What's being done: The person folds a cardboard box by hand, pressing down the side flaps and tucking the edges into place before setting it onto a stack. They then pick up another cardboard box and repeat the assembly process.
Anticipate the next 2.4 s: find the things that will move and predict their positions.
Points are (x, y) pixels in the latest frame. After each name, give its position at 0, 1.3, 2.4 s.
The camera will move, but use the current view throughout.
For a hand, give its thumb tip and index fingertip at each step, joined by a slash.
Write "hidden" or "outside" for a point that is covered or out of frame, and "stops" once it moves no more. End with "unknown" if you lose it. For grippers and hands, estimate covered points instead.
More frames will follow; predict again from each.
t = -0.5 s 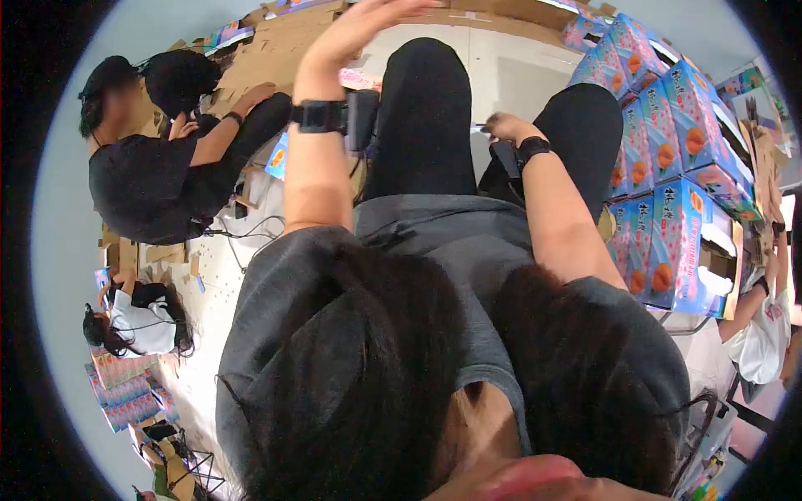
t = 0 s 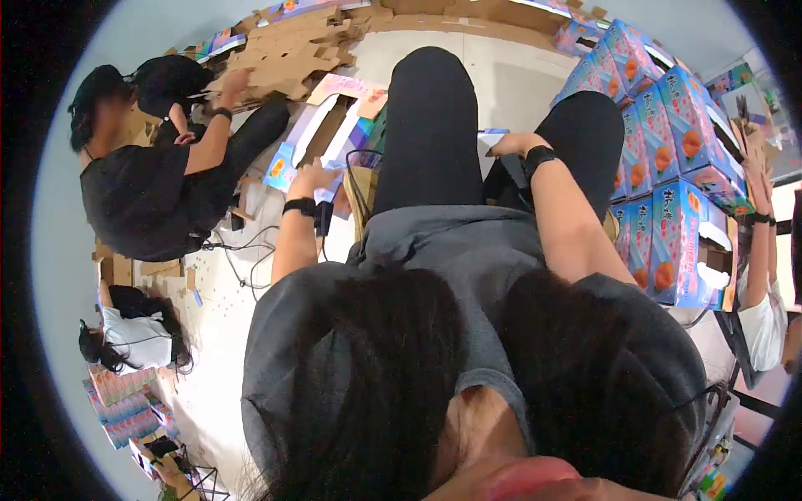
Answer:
colorful peach-print cardboard box: (326, 132) (308, 77) (557, 36)
left hand: (341, 173)/(314, 157) (338, 133)/(303, 120) (534, 217)/(520, 144)
right hand: (489, 157)/(494, 150) (484, 129)/(504, 138) (551, 171)/(596, 115)

